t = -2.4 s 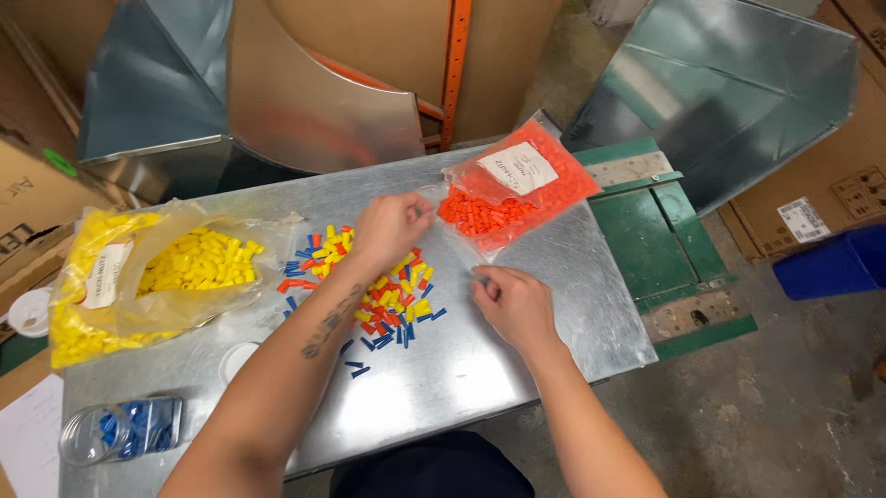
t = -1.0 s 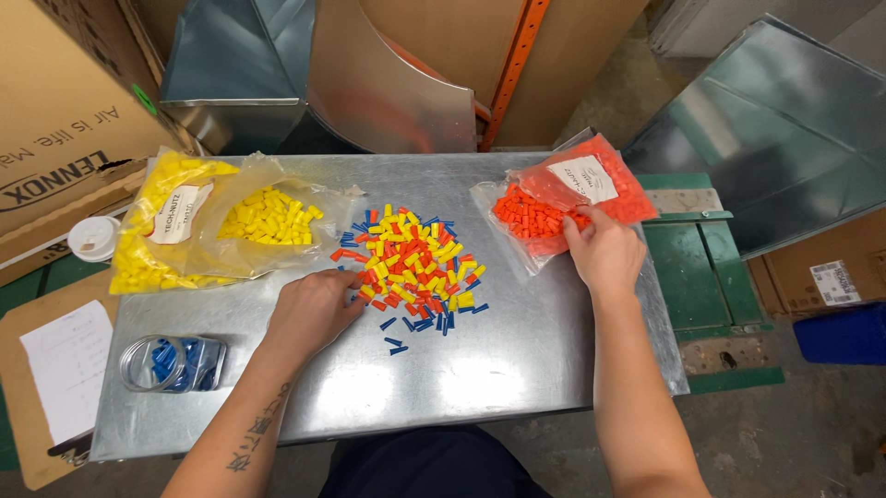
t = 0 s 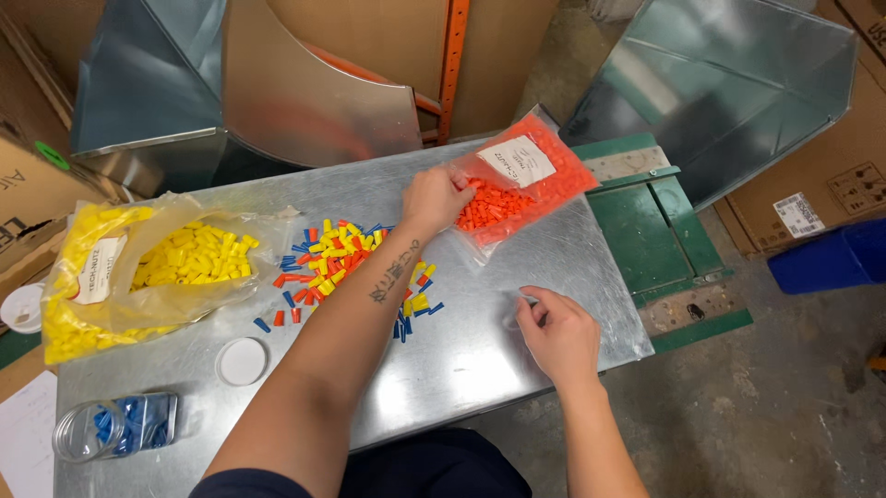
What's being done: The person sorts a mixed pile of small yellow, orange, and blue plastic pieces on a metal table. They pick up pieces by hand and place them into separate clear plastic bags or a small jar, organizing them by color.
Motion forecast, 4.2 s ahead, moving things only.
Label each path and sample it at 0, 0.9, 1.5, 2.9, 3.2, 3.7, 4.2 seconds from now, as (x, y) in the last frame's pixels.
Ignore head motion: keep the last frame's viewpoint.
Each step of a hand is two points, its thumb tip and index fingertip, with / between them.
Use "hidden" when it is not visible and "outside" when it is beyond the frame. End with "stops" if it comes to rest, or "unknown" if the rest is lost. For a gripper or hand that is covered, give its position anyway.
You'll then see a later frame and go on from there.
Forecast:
orange plastic piece: hidden hidden hidden hidden (394, 295) (508, 196) hidden
orange plastic piece: hidden hidden hidden hidden hidden (372, 328) (460, 216)
left hand: (472, 193)/(464, 192) (342, 336)/(355, 322) (365, 309)/(368, 299) (342, 325)/(350, 318) (357, 330)/(367, 321) (364, 334)/(370, 323) (461, 226)/(453, 222)
right hand: (523, 305)/(522, 296) (419, 289)/(412, 280) (504, 210)/(508, 200) (406, 296)/(401, 290) (403, 298)/(400, 292) (502, 202)/(508, 194) (511, 282)/(510, 271)

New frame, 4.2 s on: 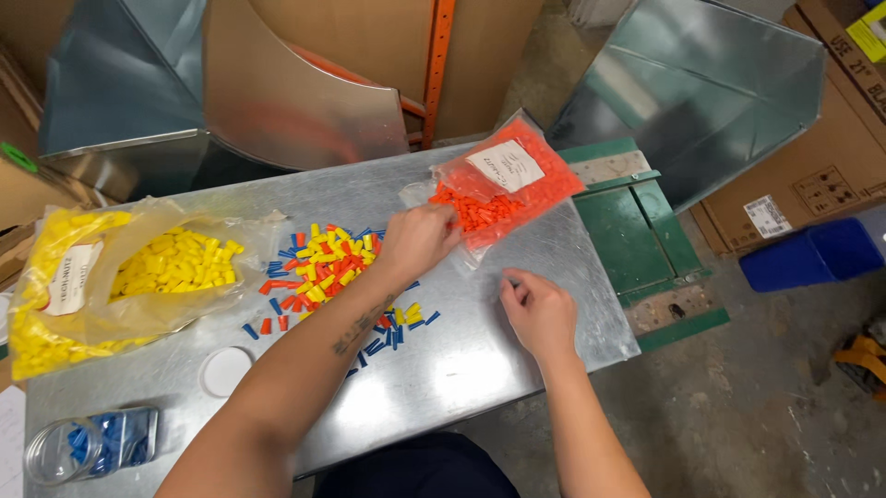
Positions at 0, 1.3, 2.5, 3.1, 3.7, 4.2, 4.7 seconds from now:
orange plastic piece: hidden hidden hidden hidden (330, 333) (418, 241) (479, 196)
left hand: (457, 231)/(448, 228) (318, 346)/(316, 331) (481, 199)/(479, 198) (316, 324)/(323, 317) (322, 341)/(327, 328) (419, 247)/(417, 240) (481, 198)/(481, 195)
right hand: (506, 287)/(506, 275) (384, 310)/(383, 293) (505, 291)/(505, 279) (393, 308)/(384, 288) (460, 245)/(466, 229) (493, 257)/(499, 240) (499, 320)/(500, 306)

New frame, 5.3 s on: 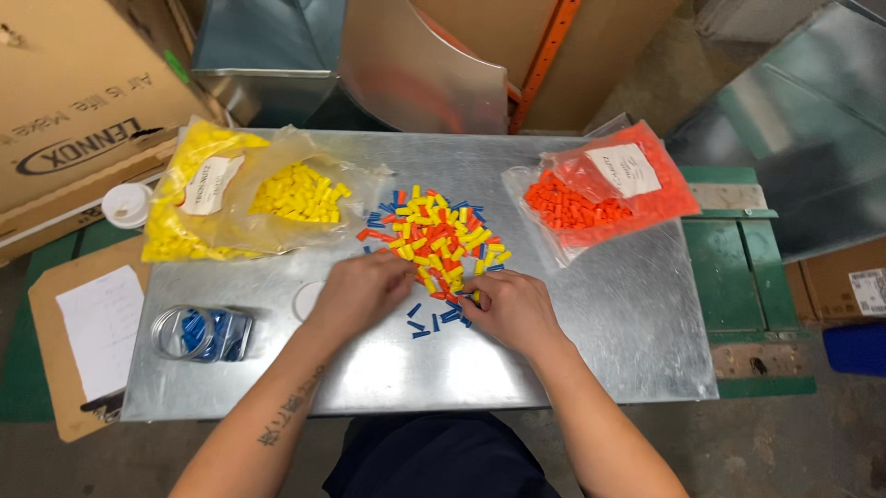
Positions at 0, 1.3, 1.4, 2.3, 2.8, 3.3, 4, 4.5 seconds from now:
blue plastic piece: hidden (490, 356) (490, 356) (422, 337) (347, 321) hidden hidden hidden
blue plastic piece: hidden hidden hidden (512, 304) (508, 317) (514, 318) (164, 328) hidden
left hand: (409, 282)/(413, 274) (549, 223)/(547, 218) (564, 217)/(560, 213) (420, 344)/(418, 334) (346, 333)/(342, 322) (144, 347)/(136, 351) (124, 419)/(126, 423) (214, 385)/(209, 388)
right hand: (467, 301)/(465, 292) (532, 308)/(543, 317) (506, 338)/(513, 329) (518, 308)/(519, 303) (510, 326)/(508, 315) (515, 326)/(520, 315) (160, 337)/(167, 323) (180, 358)/(170, 344)

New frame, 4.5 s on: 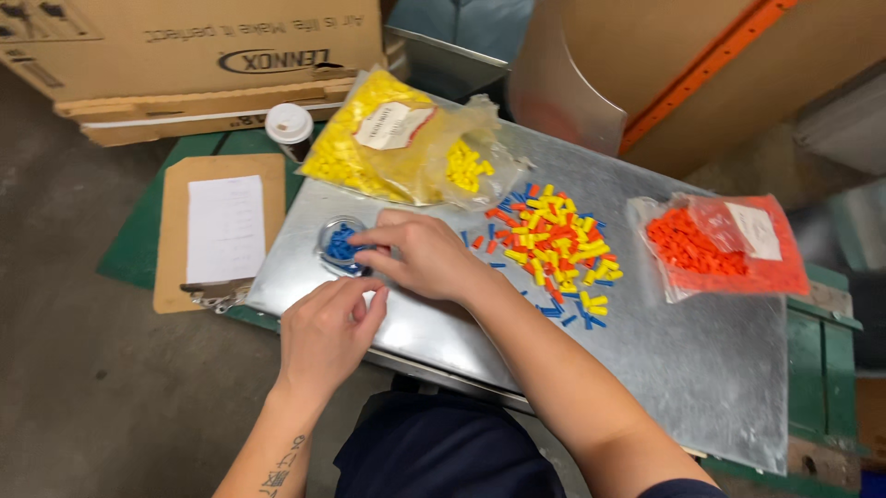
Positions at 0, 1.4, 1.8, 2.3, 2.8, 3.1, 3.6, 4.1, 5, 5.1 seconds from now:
blue plastic piece: hidden (383, 229) (339, 238) hidden hidden hidden hidden hidden hidden hidden
blue plastic piece: hidden (576, 326) (554, 318) (360, 239) hidden hidden hidden hidden hidden hidden
blue plastic piece: hidden (520, 295) (520, 295) (520, 295) (520, 295) (520, 295) (525, 300) (395, 220) hidden hidden
blue plastic piece: hidden (533, 312) (533, 312) (533, 312) (533, 312) (533, 312) (535, 308) (526, 311) (346, 238) hidden
left hand: (383, 291)/(379, 291) (380, 240)/(370, 238) (338, 245)/(327, 244) (357, 315)/(352, 305) (437, 310)/(432, 303) (494, 297)/(495, 285) (527, 304)/(520, 299) (394, 233)/(389, 225) (428, 342)/(417, 351) (439, 348)/(427, 353)
right hand: (360, 258)/(351, 244) (576, 335)/(574, 326) (569, 325)/(568, 315) (361, 244)/(365, 236) (460, 288)/(456, 278) (551, 324)/(550, 313) (548, 321)/(553, 316) (539, 320)/(540, 316) (346, 247)/(344, 236) (360, 255)/(358, 243)

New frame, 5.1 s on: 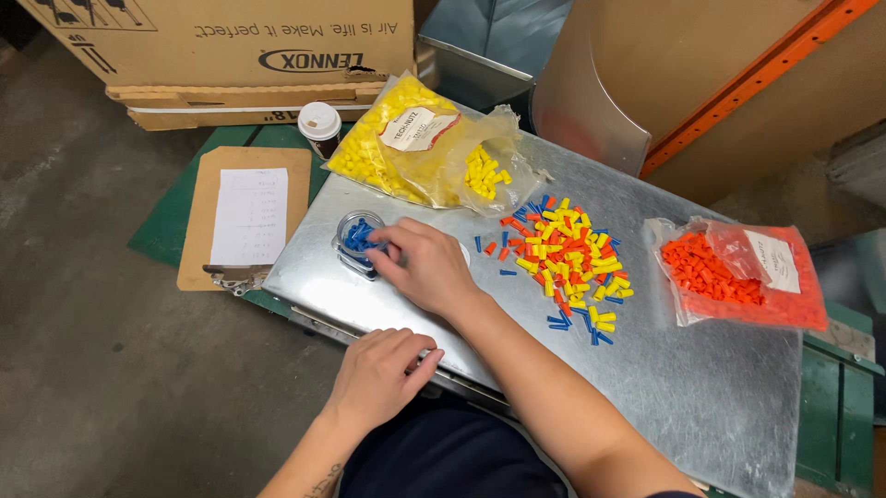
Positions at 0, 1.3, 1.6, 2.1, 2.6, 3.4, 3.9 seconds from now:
blue plastic piece: (478, 243) (482, 239) (385, 207) hidden hidden hidden hidden
blue plastic piece: hidden (567, 328) (555, 327) (445, 276) hidden hidden hidden
left hand: (439, 351)/(427, 355) (474, 248)/(472, 235) (376, 217)/(369, 209) (352, 245)/(349, 238) (382, 295)/(385, 292) (536, 269)/(538, 258) (523, 259)/(532, 253)
right hand: (371, 254)/(371, 242) (573, 346)/(573, 333) (557, 335)/(560, 328) (451, 280)/(449, 273) (394, 264)/(389, 243) (588, 342)/(590, 332) (578, 290)/(578, 279)

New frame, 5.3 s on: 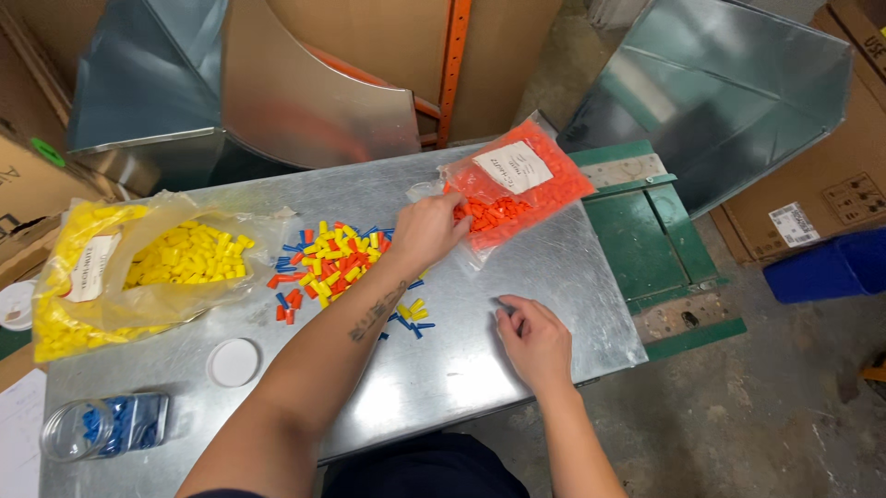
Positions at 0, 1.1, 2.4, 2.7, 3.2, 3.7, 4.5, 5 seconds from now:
orange plastic piece: (280, 313) (283, 312) (499, 182) hidden hidden hidden hidden hidden
orange plastic piece: hidden hidden hidden hidden hidden hidden (383, 283) (481, 265)
left hand: (470, 220)/(460, 211) (289, 320)/(276, 321) (497, 191)/(493, 184) (481, 174)/(482, 173) (367, 235)/(372, 227) (324, 326)/(330, 317) (323, 284)/(319, 277) (444, 207)/(441, 200)
right hand: (500, 318)/(501, 303) (417, 308)/(412, 299) (398, 314)/(410, 323) (422, 284)/(428, 288) (504, 192)/(505, 185) (381, 302)/(382, 291) (385, 291)/(385, 277) (481, 275)/(484, 263)

